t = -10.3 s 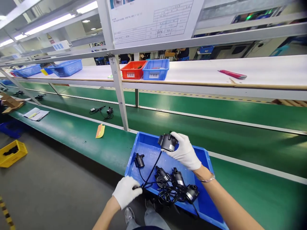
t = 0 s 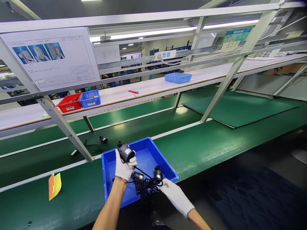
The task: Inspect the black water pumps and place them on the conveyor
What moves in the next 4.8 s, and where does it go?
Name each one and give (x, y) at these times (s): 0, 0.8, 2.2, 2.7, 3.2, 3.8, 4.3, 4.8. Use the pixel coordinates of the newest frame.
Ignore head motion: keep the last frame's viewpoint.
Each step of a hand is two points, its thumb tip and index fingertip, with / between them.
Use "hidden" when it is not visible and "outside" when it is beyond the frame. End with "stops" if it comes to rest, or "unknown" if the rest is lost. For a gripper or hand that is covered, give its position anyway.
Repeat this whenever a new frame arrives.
black water pump with cord: (126, 152) (141, 157) (116, 158) (111, 163) (126, 164) (99, 175) (90, 215) (76, 205)
left hand: (119, 149)/(129, 148) (128, 152)/(143, 157) (108, 157)/(118, 155) (101, 161)/(111, 159) (113, 160)/(125, 158) (83, 175)/(98, 167) (78, 212)/(92, 199) (65, 207)/(79, 193)
right hand: (158, 184)/(162, 189) (137, 223)/(140, 226) (147, 204)/(150, 211) (140, 205)/(142, 210) outside (132, 193)/(137, 198) (130, 178)/(131, 182) (138, 227)/outside

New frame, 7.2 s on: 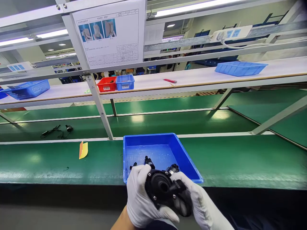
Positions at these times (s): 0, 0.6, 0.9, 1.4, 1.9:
black water pump with cord: (161, 187) (162, 192) (161, 194) (161, 191) (159, 189)
left hand: outside/(148, 167) outside/(151, 169) outside/(145, 169) outside/(140, 165) outside/(139, 165)

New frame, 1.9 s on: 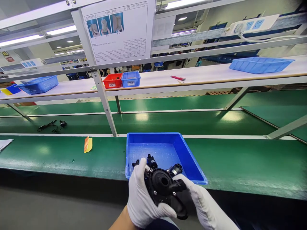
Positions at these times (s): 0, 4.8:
black water pump with cord: (161, 185) (81, 139)
left hand: (176, 227)/(142, 160) (109, 194)/(113, 198)
right hand: (186, 184)/(175, 197) (148, 160)/(151, 159)

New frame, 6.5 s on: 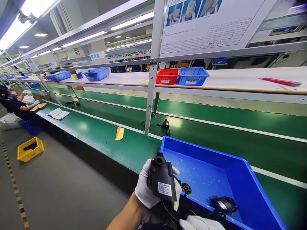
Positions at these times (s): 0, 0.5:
black water pump with cord: (162, 179) (179, 192)
left hand: (148, 157)/(176, 172) outside/(168, 166)

